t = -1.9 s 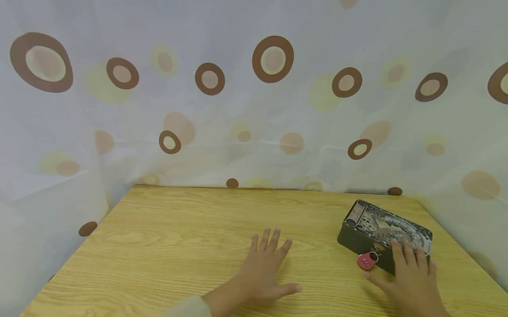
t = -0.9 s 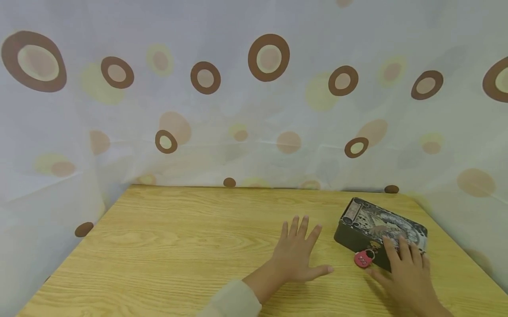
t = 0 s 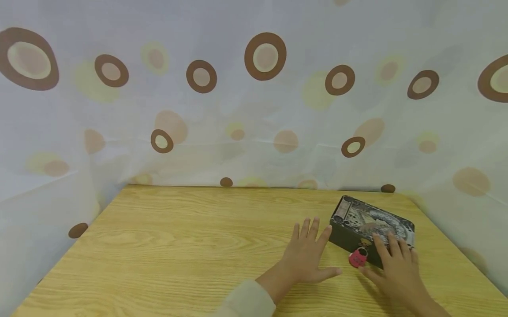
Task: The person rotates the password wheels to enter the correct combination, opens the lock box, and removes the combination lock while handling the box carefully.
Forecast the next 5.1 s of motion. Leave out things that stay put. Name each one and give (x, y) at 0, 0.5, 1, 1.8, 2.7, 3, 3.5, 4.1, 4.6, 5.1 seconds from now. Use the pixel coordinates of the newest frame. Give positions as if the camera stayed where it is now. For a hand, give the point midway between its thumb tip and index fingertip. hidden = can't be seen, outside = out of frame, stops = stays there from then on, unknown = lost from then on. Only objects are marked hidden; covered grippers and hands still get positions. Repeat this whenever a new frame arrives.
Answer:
black illustrated tin box: (371, 231) (365, 229) (356, 229) (354, 231) (348, 232) (344, 232) (335, 230) (325, 228) (318, 228) (311, 228)
pink combination padlock: (358, 258) (354, 259) (349, 260) (348, 262) (346, 264) (342, 263) (335, 262) (325, 260) (319, 260) (312, 260)
right hand: (368, 249) (362, 247) (356, 248) (360, 249) (354, 250) (351, 250) (342, 249) (333, 246) (327, 247) (320, 245)

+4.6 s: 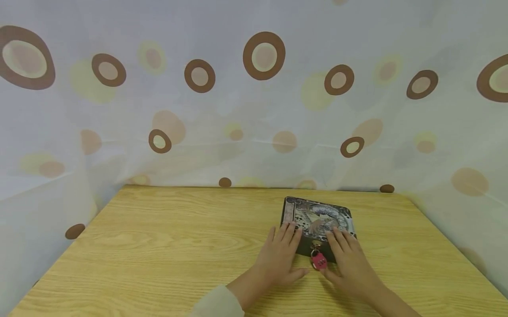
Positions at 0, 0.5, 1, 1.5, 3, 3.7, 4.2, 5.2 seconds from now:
black illustrated tin box: (317, 228) (311, 228) (301, 227) (290, 228) (273, 229) (270, 230) stops
pink combination padlock: (319, 261) (312, 260) (303, 260) (293, 261) (278, 263) (274, 265) stops
left hand: (309, 245) (302, 247) (292, 246) (282, 248) unknown
right hand: (328, 247) (320, 245) (310, 245) (300, 247) (286, 248) (282, 250) (283, 249) (283, 266)

